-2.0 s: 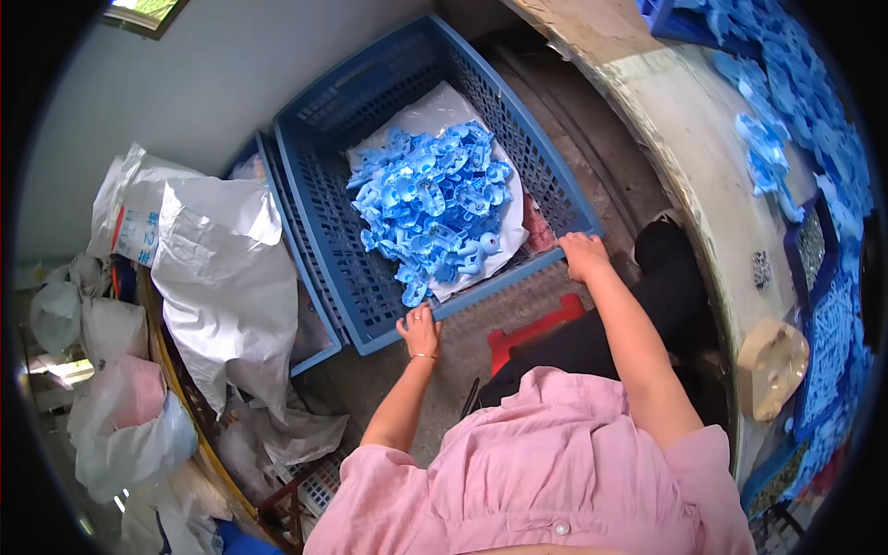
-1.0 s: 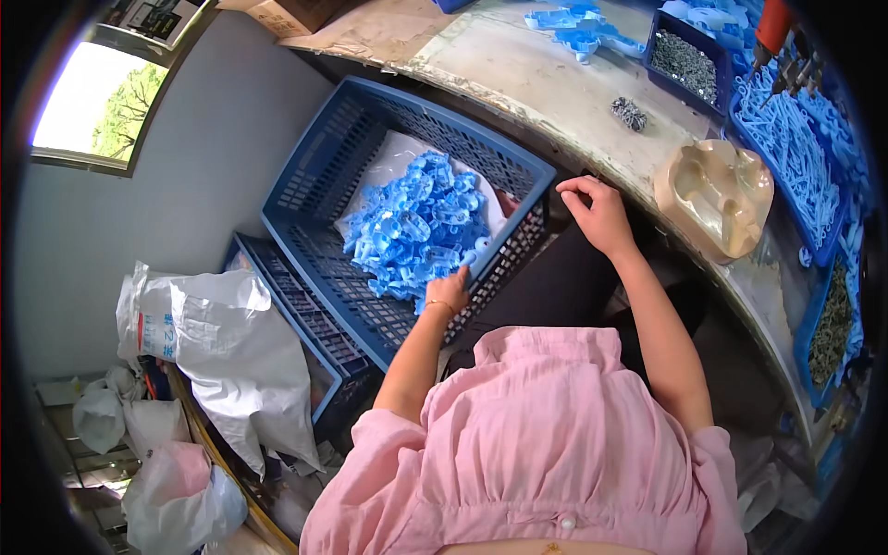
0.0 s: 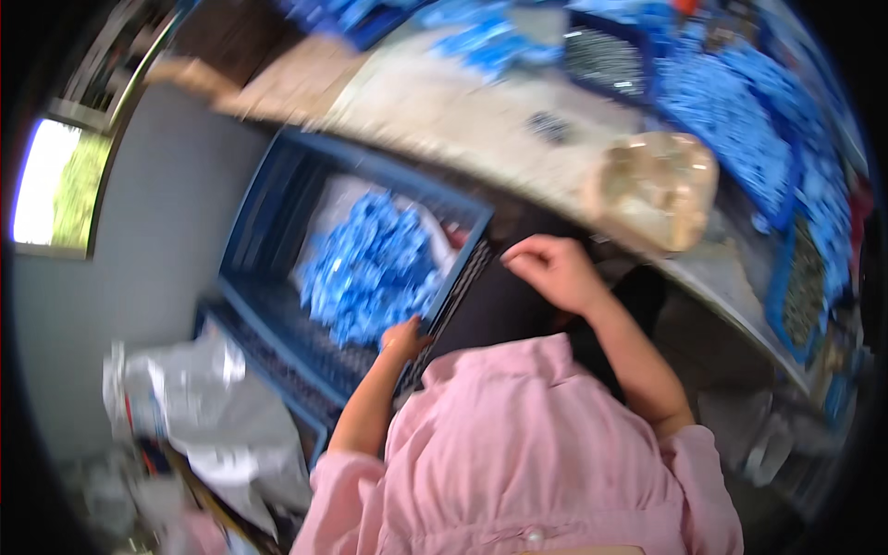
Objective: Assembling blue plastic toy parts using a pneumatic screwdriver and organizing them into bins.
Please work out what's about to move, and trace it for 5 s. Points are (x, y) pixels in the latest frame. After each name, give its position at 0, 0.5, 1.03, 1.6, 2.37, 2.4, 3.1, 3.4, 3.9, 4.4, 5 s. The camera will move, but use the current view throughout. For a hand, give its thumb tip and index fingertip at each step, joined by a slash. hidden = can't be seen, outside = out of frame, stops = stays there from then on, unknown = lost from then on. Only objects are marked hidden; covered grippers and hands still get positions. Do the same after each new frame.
large blue crate of toy parts: (358, 264) (353, 229) stops
small blue toy leg: hidden hidden hidden (840, 228) (708, 162) (701, 164) (632, 185) (624, 182) (619, 193) stops
small blue toy leg: hidden hidden hidden hidden hidden hidden (673, 217) (666, 221) (667, 227) (674, 238) (674, 238)
blue animal-shaped toy shell: (475, 46) (475, 46) (475, 46) (475, 46) (475, 46) (475, 46) (475, 46) (475, 46) (464, 57) (660, 153) (660, 179)
left hand: (423, 334)/(411, 315) (498, 52)/(538, 76) (715, 202)/(732, 199) (713, 267)/(727, 263) (671, 198)/(693, 165) (664, 197)/(682, 165) (599, 229)/(621, 204) (598, 225)/(618, 198) (454, 66)/(450, 56) (611, 190)/(632, 174) (599, 205)/(624, 146)
right hand: (508, 263)/(503, 260) (514, 268)/(498, 178) (696, 274)/(683, 254) (832, 216)/(838, 223) (781, 106)/(778, 95) (789, 105)/(787, 92) (664, 247)/(664, 218) (662, 260)/(662, 230) (676, 242)/(673, 221) (720, 202)/(719, 184) (652, 238)/(634, 207)

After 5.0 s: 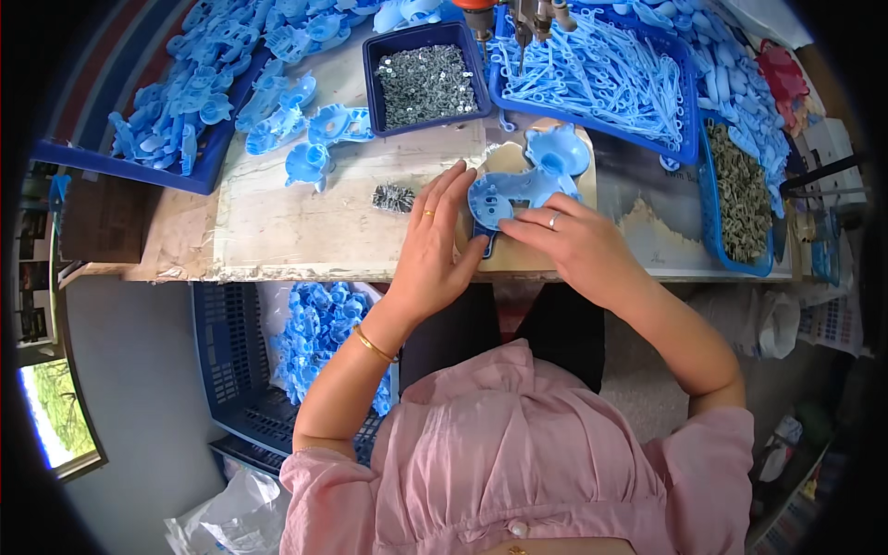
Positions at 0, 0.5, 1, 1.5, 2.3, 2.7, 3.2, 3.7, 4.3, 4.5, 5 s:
large blue crate of toy parts: (291, 364) (291, 364) (291, 364) (291, 364) (291, 364) (291, 364) (291, 364) (291, 364) (306, 395) (304, 387) (300, 396)
thin blue plastic stick with loop: hidden hidden (593, 75) (594, 146) (573, 315) (558, 315) (556, 344) (388, 362) (411, 393) (417, 353) (406, 368)
small olive-gray insert: hidden hidden hidden hidden hidden hidden (614, 275) (543, 294) (521, 314) (535, 315) (518, 311)
left hand: (478, 239)/(475, 173) (497, 248)/(503, 196) (516, 244)/(530, 209) (527, 262)/(547, 213) (575, 332)/(585, 325) (560, 333)/(563, 328) (547, 358)/(557, 353) (406, 375)/(392, 373) (416, 406)/(408, 402) (421, 370)/(413, 366) (423, 375)/(409, 377)
right hand: (545, 245)/(513, 226) (613, 127)/(605, 116) (598, 83)/(606, 86) (566, 242)/(564, 229) (760, 160)/(760, 154) (776, 145)/(771, 131) (612, 255)/(606, 243) (523, 275)/(522, 268) (518, 308)/(515, 298) (532, 307)/(529, 298) (516, 305)/(512, 296)

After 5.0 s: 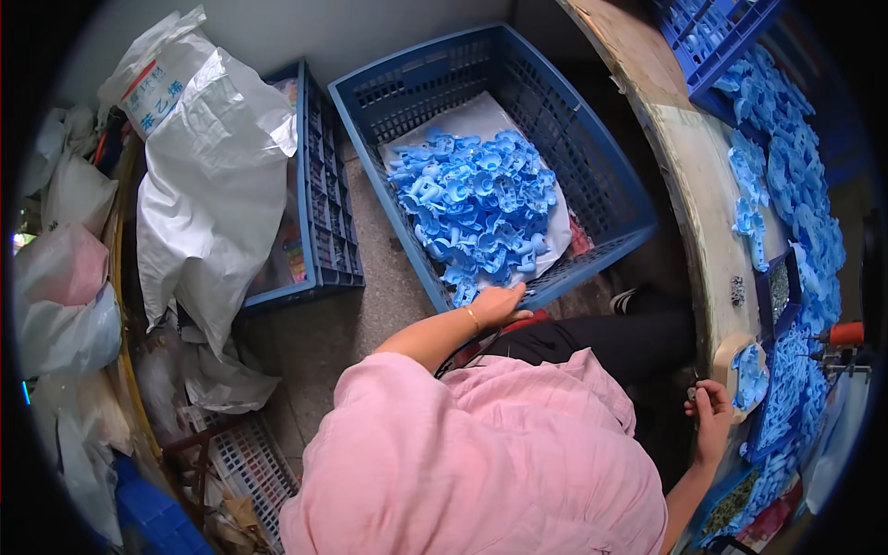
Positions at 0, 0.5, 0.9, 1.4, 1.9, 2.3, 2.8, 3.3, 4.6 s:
large blue crate of toy parts: (486, 178) (494, 183) (496, 183) (494, 184) (475, 175) (464, 173) (460, 178) (458, 172) (458, 166)
thin blue plastic stick with loop: (527, 291) (518, 259) (509, 226) (493, 177) (449, 147) (451, 194) (452, 237) (453, 268) (445, 383)
small olive-gray insert: (692, 393) (685, 403) (676, 435) (673, 433) (670, 431) (672, 421) (672, 420) (670, 421) hidden
left hand: (527, 311)/(516, 296) (502, 315)/(486, 293) (519, 292)/(531, 266) (475, 209)/(487, 178) (426, 190)/(435, 156) (400, 221)/(408, 189) (443, 294)/(438, 268) (447, 284)/(446, 267) (469, 401)/(445, 393)
right hand: (701, 390)/(700, 385) (694, 400)/(693, 394) (684, 434)/(682, 429) unknown

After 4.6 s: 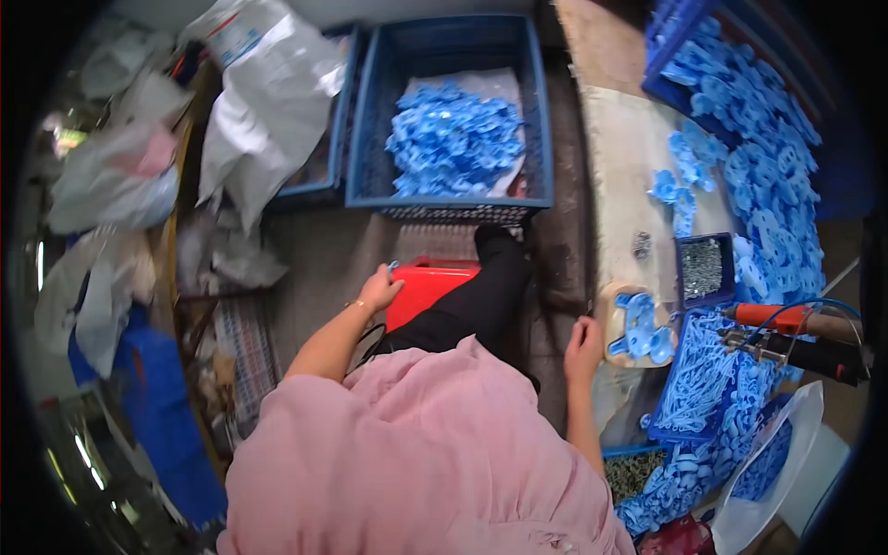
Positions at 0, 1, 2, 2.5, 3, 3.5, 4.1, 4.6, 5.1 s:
large blue crate of toy parts: (451, 122) (451, 122) (436, 126) (437, 142) (420, 129) (425, 124) (430, 125) (445, 138) (412, 115)
thin blue plastic stick with loop: (391, 266) (275, 287) (207, 300) (223, 288) (254, 197) (324, 142) (346, 133) (349, 107) (325, 140)
left hand: (405, 284)/(391, 276) (277, 298)/(269, 297) (215, 302)/(210, 306) (229, 293)/(222, 296) (260, 201)/(253, 204) (327, 141)/(328, 148) (350, 135)/(350, 141) (346, 107)/(352, 111) (328, 135)/(334, 141)
right hand: (580, 321)/(580, 319) (442, 251)/(440, 253) (430, 225)/(437, 239) (455, 253)/(475, 261) (387, 247)/(401, 249) (376, 244)/(387, 249) (371, 260)/(382, 263) (388, 279)/(397, 286) (393, 76)/(394, 93)

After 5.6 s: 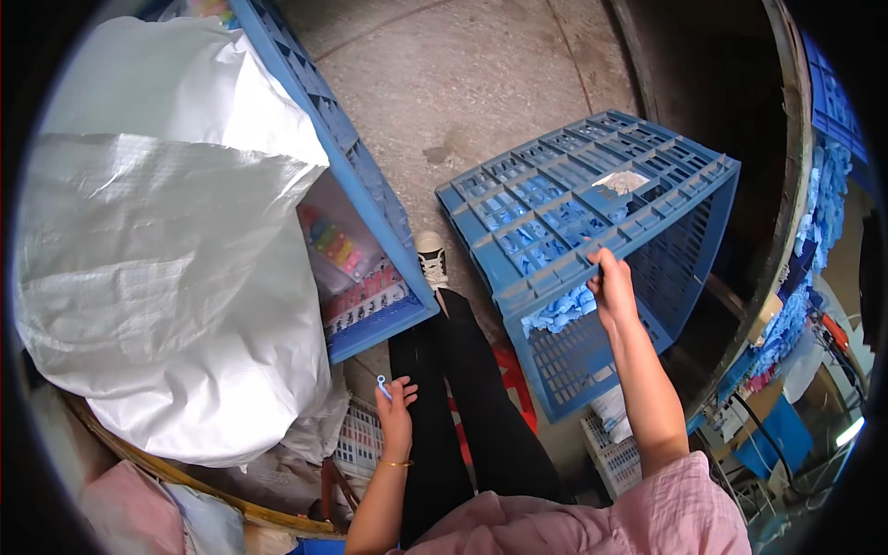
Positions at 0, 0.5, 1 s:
large blue crate of toy parts: (590, 250) (609, 260) (614, 267)
right hand: (594, 254)/(586, 250) (626, 324)/(617, 302) (627, 344)/(620, 316)

